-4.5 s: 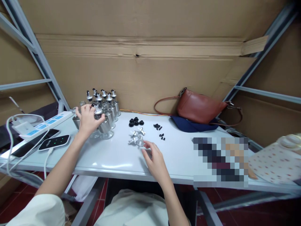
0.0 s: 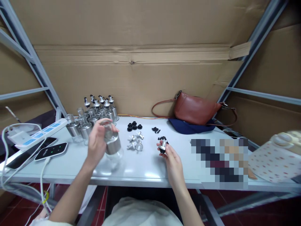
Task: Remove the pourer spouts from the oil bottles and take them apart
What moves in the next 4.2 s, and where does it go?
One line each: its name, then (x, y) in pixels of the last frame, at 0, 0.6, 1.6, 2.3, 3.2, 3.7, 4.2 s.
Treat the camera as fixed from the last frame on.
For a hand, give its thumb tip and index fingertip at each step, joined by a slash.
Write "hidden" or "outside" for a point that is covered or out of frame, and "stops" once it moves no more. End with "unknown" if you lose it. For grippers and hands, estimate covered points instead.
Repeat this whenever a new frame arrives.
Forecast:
glass oil bottle with steel sleeve: (113, 144) (103, 134) (102, 131) stops
silver pourer spout body: (163, 146) (156, 150) (151, 155) (149, 160) (147, 166) (150, 166) (150, 162)
black spout lever cap: (162, 139) (157, 143) (152, 146) (149, 151) (152, 158) (157, 149) (162, 141)
black rubber stopper: (162, 151) (156, 154) (150, 159) (148, 167) (144, 170) (145, 169) hidden
left hand: (103, 126)/(112, 123) (98, 120)/(101, 116) (155, 165)/(154, 153) (153, 172)/(150, 161) (153, 177)/(148, 161) (156, 178)/(148, 173) (156, 173)/(153, 165)
right hand: (166, 145)/(159, 144) (159, 148)/(153, 147) (151, 153)/(149, 149) (152, 156)/(148, 148) (151, 159)/(148, 153) (156, 153)/(150, 158) (165, 136)/(164, 139)

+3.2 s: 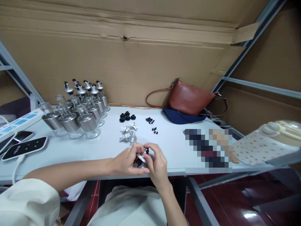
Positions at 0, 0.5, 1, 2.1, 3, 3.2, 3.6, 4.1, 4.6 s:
silver pourer spout body: (142, 159) (144, 159) (144, 155) (145, 158) (145, 154) (144, 152) (144, 148) stops
black spout lever cap: (146, 151) (152, 141) (158, 132) (148, 120) hidden hidden hidden hidden hidden
black rubber stopper: (138, 163) (139, 162) hidden (138, 162) (139, 156) (139, 155) (138, 153) (137, 151) (137, 149)
left hand: (147, 169)/(142, 154) (151, 171)/(142, 166) (150, 166)/(147, 157) (150, 170)/(146, 161) (151, 163)/(148, 155) (151, 161)/(150, 152) (150, 153)/(149, 152) (149, 150)/(144, 152) (149, 151)/(143, 153)
right hand: (146, 152)/(143, 146) (151, 146)/(144, 151) (161, 128)/(160, 131) (150, 124)/(149, 123) (149, 143)/(144, 144) (148, 145)/(145, 144) (149, 141)/(146, 143) (147, 144)/(143, 143) (149, 143)/(146, 144)

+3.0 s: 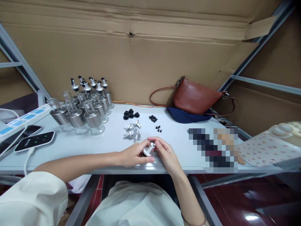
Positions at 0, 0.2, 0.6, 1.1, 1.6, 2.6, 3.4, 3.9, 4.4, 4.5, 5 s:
small black nozzle tip: (153, 143) (152, 142) (153, 140) (151, 142) (152, 142) (165, 130) hidden hidden hidden hidden hidden
black rubber stopper: (143, 153) (143, 152) (142, 150) stops
left hand: (155, 160)/(152, 152) (155, 158)/(154, 149) (154, 150)/(152, 149) (153, 147)/(148, 149) (153, 148)/(146, 150) (153, 150)/(148, 149) (152, 156)/(148, 143) (149, 155)/(148, 143) stops
right hand: (154, 140)/(148, 141) (153, 142)/(149, 142) (153, 139)/(150, 140) (151, 141)/(147, 140) (153, 141)/(150, 141) (166, 131)/(164, 130) (156, 134)/(152, 135) (161, 121)/(160, 122) (156, 122)/(154, 122) (158, 120)/(156, 121) (163, 127)/(162, 128)

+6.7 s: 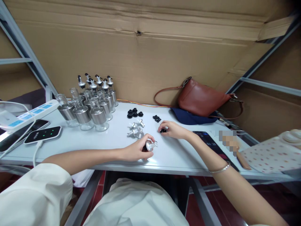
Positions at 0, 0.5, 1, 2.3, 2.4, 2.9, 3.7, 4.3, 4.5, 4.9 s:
silver pourer spout body: (150, 146) (150, 145) (150, 145) (151, 145) (150, 145) (150, 149) (154, 150) (153, 145) (154, 145) (160, 145)
black rubber stopper: (145, 148) (145, 147) (145, 148) (145, 148) (145, 148) (145, 150) (150, 149) (149, 143) (150, 144) (155, 142)
left hand: (153, 155)/(154, 144) (153, 155)/(154, 143) (153, 155)/(154, 143) (152, 155)/(154, 143) (152, 155)/(154, 143) (154, 156)/(151, 144) (151, 153)/(146, 148) (150, 138)/(144, 148) (150, 142)/(146, 147) (153, 144)/(153, 139)
right hand: (163, 133)/(158, 132) (173, 127)/(161, 124) (167, 133)/(160, 134) (163, 133)/(160, 131) (163, 132)/(161, 130) (151, 145)/(154, 154) (155, 151)/(155, 157) (154, 147)/(154, 149) (154, 144)/(158, 152) (161, 139)/(167, 153)

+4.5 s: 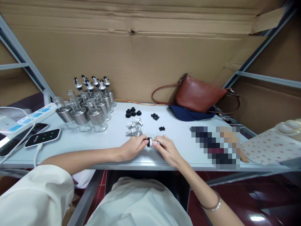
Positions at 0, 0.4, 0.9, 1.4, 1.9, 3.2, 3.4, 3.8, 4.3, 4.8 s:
silver pourer spout body: (152, 143) (158, 142) (155, 135) (149, 143) (146, 140) hidden hidden hidden hidden hidden
black rubber stopper: (149, 142) (153, 140) (134, 114) (133, 116) hidden hidden hidden hidden hidden hidden
left hand: (148, 140)/(145, 145) (151, 142)/(151, 137) (132, 114)/(134, 112) (132, 116)/(135, 116) (140, 126)/(143, 121) (137, 124)/(141, 122) (140, 135)/(143, 126) (140, 137)/(143, 127) (122, 100)/(125, 96) (104, 85)/(102, 84)
right hand: (152, 141)/(156, 150) (158, 136)/(165, 150) (156, 136)/(155, 142) (154, 138)/(151, 139) (146, 150)/(144, 144) (144, 151)/(144, 133) (145, 150)/(142, 135) (146, 150)/(144, 131) (146, 149)/(149, 128) (148, 147)/(149, 129)

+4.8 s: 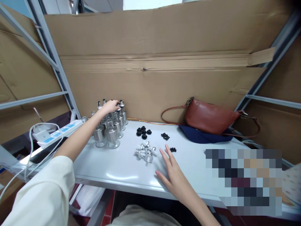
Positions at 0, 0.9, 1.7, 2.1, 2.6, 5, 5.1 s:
steel-sleeved oil bottle with spout: (119, 121) hidden (111, 135) stops
steel-sleeved oil bottle with spout: hidden (102, 118) (103, 117) (106, 118) (89, 92) (100, 138) (100, 138)
steel-sleeved oil bottle with spout: hidden (105, 119) (105, 119) (105, 119) (105, 119) (71, 126) (76, 128)
right hand: (159, 169)/(160, 149) (160, 167)/(161, 149) (159, 168)/(160, 150) (161, 164)/(159, 151) (125, 134)/(127, 117) (110, 141)/(113, 125) (110, 141)/(113, 125)

